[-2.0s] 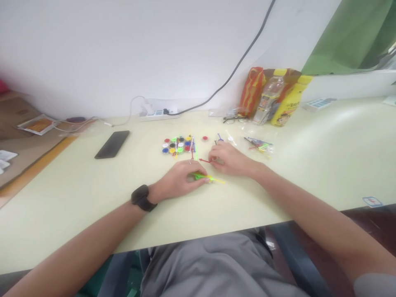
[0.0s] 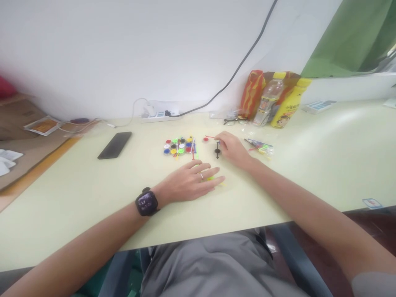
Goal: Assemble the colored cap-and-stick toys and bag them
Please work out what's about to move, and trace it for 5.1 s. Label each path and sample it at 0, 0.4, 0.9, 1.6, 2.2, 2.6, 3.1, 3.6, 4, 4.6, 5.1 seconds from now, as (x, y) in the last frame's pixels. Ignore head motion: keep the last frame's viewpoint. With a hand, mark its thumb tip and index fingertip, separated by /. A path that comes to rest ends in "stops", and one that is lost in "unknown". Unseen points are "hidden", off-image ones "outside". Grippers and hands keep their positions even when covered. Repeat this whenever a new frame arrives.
red arrow stick: (214, 139) (214, 139) (216, 139) (213, 143) (208, 161) (200, 163) (198, 162) (197, 161) (197, 161) (198, 164) (195, 172)
red cap: (205, 139) (205, 139) (205, 139) (205, 139) (204, 156) (203, 169) (201, 164) (198, 160) (198, 160) (199, 165) hidden
left hand: (210, 188)/(225, 185) (210, 187)/(219, 183) (204, 172)/(210, 166) (206, 174)/(209, 170) (204, 169)/(203, 162) (198, 168)/(208, 170) (205, 171)/(206, 168) (202, 166)/(203, 158) (202, 165)/(204, 158) (203, 166)/(204, 165) (210, 189)/(212, 180)
right hand: (223, 143)/(213, 143) (221, 144)/(211, 144) (219, 144)/(214, 145) (217, 149)/(211, 149) (218, 155)/(215, 163) (212, 162)/(209, 161) (206, 165)/(206, 163) (205, 159)/(205, 160) (206, 161)/(204, 162) (207, 154)/(208, 156) (219, 149)/(218, 146)

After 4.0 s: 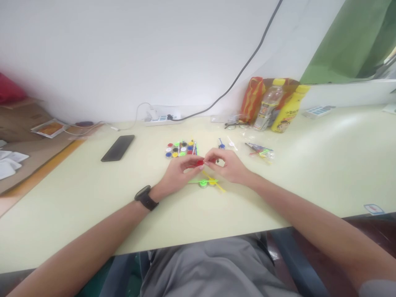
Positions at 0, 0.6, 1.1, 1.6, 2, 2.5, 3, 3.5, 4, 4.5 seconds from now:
red arrow stick: (199, 164) (200, 168) (196, 175) (192, 183) stops
black cap-and-stick toy: hidden hidden (218, 155) (214, 160) (213, 161) (198, 173) stops
blue cap-and-stick toy: (222, 146) (222, 146) (222, 146) (219, 153) (218, 158) (206, 174) stops
clear plastic bag: hidden hidden hidden hidden hidden hidden (246, 133) (214, 124) (212, 127) (204, 126)
left hand: (204, 168)/(206, 162) (205, 169)/(205, 168) (212, 192)/(214, 183) (209, 186)/(213, 178) (211, 189)/(214, 162) (208, 188)/(213, 163) (210, 190)/(212, 167) (210, 133)/(209, 114) (181, 123)/(177, 128) (203, 126)/(199, 132)
right hand: (208, 164)/(206, 166) (209, 158)/(210, 160) (220, 153)/(219, 149) (218, 152)/(224, 157) (218, 153)/(216, 150) (216, 153)/(214, 151) (240, 139)/(244, 143) (223, 123)/(222, 119) (228, 109)/(226, 106) (210, 118)/(197, 101)

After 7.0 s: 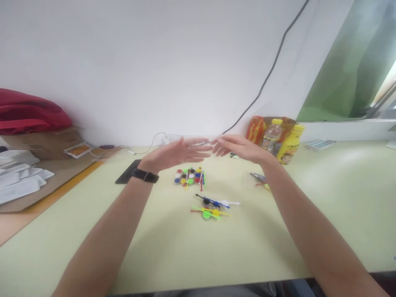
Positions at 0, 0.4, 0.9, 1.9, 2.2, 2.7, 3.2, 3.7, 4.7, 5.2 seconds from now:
red arrow stick: (202, 211) (202, 211) (202, 211) (219, 185) (228, 160) (226, 121) (220, 127) (219, 136) (223, 146) (223, 147)
red cap: hidden hidden hidden hidden hidden (226, 125) hidden hidden (223, 144) (227, 149)
black cap-and-stick toy: (207, 200) (207, 200) (207, 200) (217, 176) (225, 153) (234, 118) (229, 123) (227, 128) (227, 136) (225, 138)
blue cap-and-stick toy: (217, 204) (217, 204) (217, 204) (229, 183) (231, 163) (227, 133) (224, 138) (226, 143) (224, 154) (224, 160)
white cap-and-stick toy: (226, 202) (226, 202) (226, 202) (236, 195) (235, 170) (224, 143) (223, 151) (225, 158) hidden hidden
green cap-and-stick toy: (206, 215) (206, 215) (206, 215) (231, 190) (233, 205) stops
clear plastic bag: (209, 146) (212, 153) (190, 150) (196, 159) (198, 160) (216, 181) (216, 181) (216, 180) (212, 175) (212, 174)
left hand: (185, 136)/(211, 142) (189, 138)/(224, 148) (196, 158)/(192, 157) (188, 152)/(194, 154) (202, 156)/(198, 161) (227, 172)/(223, 178) (224, 173)/(223, 178) (224, 175)/(224, 180) (220, 167)/(220, 170) (220, 165)/(217, 168)
right hand: (219, 140)/(211, 146) (226, 130)/(209, 153) (213, 203)/(213, 192) (220, 190)/(217, 179) (223, 164)/(226, 155) (226, 122)/(231, 112) (223, 130)/(229, 120) (219, 138)/(227, 126) (221, 151)/(226, 137) (217, 148)/(227, 140)

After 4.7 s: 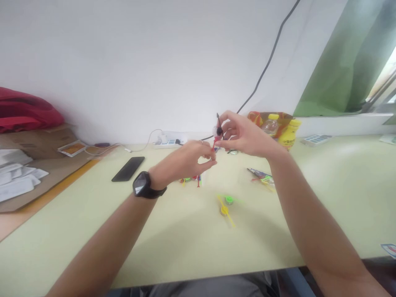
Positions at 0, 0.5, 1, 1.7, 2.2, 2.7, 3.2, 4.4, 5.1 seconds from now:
red arrow stick: (215, 141) (216, 141) (223, 149) (232, 182) (231, 185) (229, 134) (212, 143) hidden (227, 132)
red cap: (217, 139) (220, 143) (224, 148) (231, 181) (230, 157) (229, 133) (213, 144) hidden (227, 132)
black cap-and-stick toy: (220, 130) (217, 132) (222, 128) (214, 145) (202, 169) (205, 176) (210, 177) hidden (214, 178)
blue cap-and-stick toy: (217, 148) (217, 155) (203, 173) (202, 175) (203, 175) (206, 183) (211, 184) (209, 183) (211, 186)
clear plastic bag: (207, 171) (206, 170) (205, 171) (204, 173) (203, 173) (207, 178) (211, 179) (210, 183) (212, 182)
left hand: (215, 162)/(215, 166) (215, 161)/(212, 163) (215, 160)/(213, 163) (213, 159)/(212, 161) (211, 160)/(209, 162) (212, 161)/(213, 162) (212, 160)/(214, 165) (221, 172)/(216, 168) (211, 167)/(224, 169)
right hand: (215, 147)/(220, 132) (210, 143)/(221, 135) (212, 126)/(226, 129) (217, 142)/(222, 149) (235, 185)/(230, 182) (228, 134)/(225, 135) (213, 145)/(214, 147) (213, 176)/(211, 175) (228, 128)/(227, 131)

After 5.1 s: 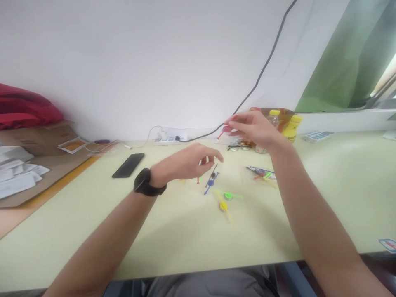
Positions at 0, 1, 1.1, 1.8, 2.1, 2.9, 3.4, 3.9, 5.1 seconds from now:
red arrow stick: (226, 129) hidden hidden (214, 172) hidden hidden (220, 176) (221, 205) (222, 219)
red cap: (227, 129) hidden hidden hidden hidden hidden (219, 177) (219, 203) (220, 213)
black cap-and-stick toy: (213, 175) (207, 174) (208, 175) (211, 178) hidden hidden hidden (214, 199) (216, 205)
blue cap-and-stick toy: (210, 182) (204, 180) (202, 179) (208, 185) (208, 184) (206, 182) (208, 187) (207, 202) (207, 203)
green cap-and-stick toy: (228, 196) (229, 199) (230, 199) hidden hidden (211, 180) (211, 183) (209, 211) (210, 214)
yellow cap-and-stick toy: (223, 205) (224, 206) (229, 206) (213, 153) (219, 160) (205, 184) (204, 184) (200, 205) (203, 209)
clear plastic bag: (211, 179) (205, 177) (203, 177) (209, 181) (209, 181) (210, 179) (212, 178) (213, 211) (212, 220)
left hand: (211, 164)/(223, 165) (205, 160)/(214, 161) (205, 161)/(214, 162) (212, 168)/(219, 174) (211, 170)/(215, 178) (210, 170)/(211, 177) (206, 171)/(204, 156) (203, 219)/(204, 222) (198, 239)/(190, 251)
right hand: (228, 125)/(226, 127) (222, 212)/(224, 197) (222, 206)/(221, 197) (217, 147)/(218, 152) (223, 155)/(220, 161) (221, 150)/(222, 150) (223, 165)/(224, 168) (236, 219)/(232, 223) (234, 237)/(242, 248)

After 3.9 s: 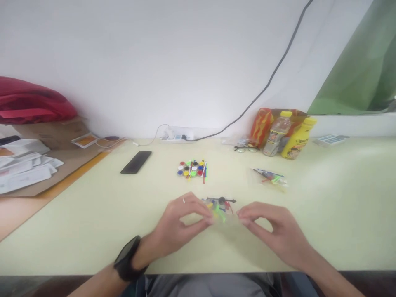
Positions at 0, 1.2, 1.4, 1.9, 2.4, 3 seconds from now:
red arrow stick: (230, 207) (228, 221) (230, 219) (234, 226) (236, 229) (235, 234)
red cap: (228, 205) (227, 215) (228, 214) (232, 220) (234, 223) (233, 230)
black cap-and-stick toy: (222, 200) (223, 206) (225, 205) (227, 211) (229, 214) (226, 221)
blue cap-and-stick toy: (215, 203) (214, 203) (215, 201) (218, 207) (219, 211) (215, 219)
white cap-and-stick toy: hidden (219, 199) (220, 198) (223, 203) (224, 206) (220, 213)
green cap-and-stick toy: (220, 213) (218, 216) (218, 214) (221, 221) (222, 225) (221, 233)
yellow cap-and-stick toy: (210, 206) (211, 209) (211, 209) (213, 214) (215, 217) (212, 228)
clear plastic bag: (221, 213) (219, 221) (220, 220) (223, 225) (224, 232) (223, 236)
left hand: (211, 220)/(211, 223) (204, 240)/(196, 251) (202, 236)/(204, 237) (210, 267)/(217, 252) (214, 270)/(217, 257) (203, 252)/(218, 253)
right hand: (244, 223)/(240, 226) (241, 240)/(249, 252) (241, 240)/(237, 242) (244, 272)/(235, 259) (247, 276)/(237, 268) (250, 258)/(244, 265)

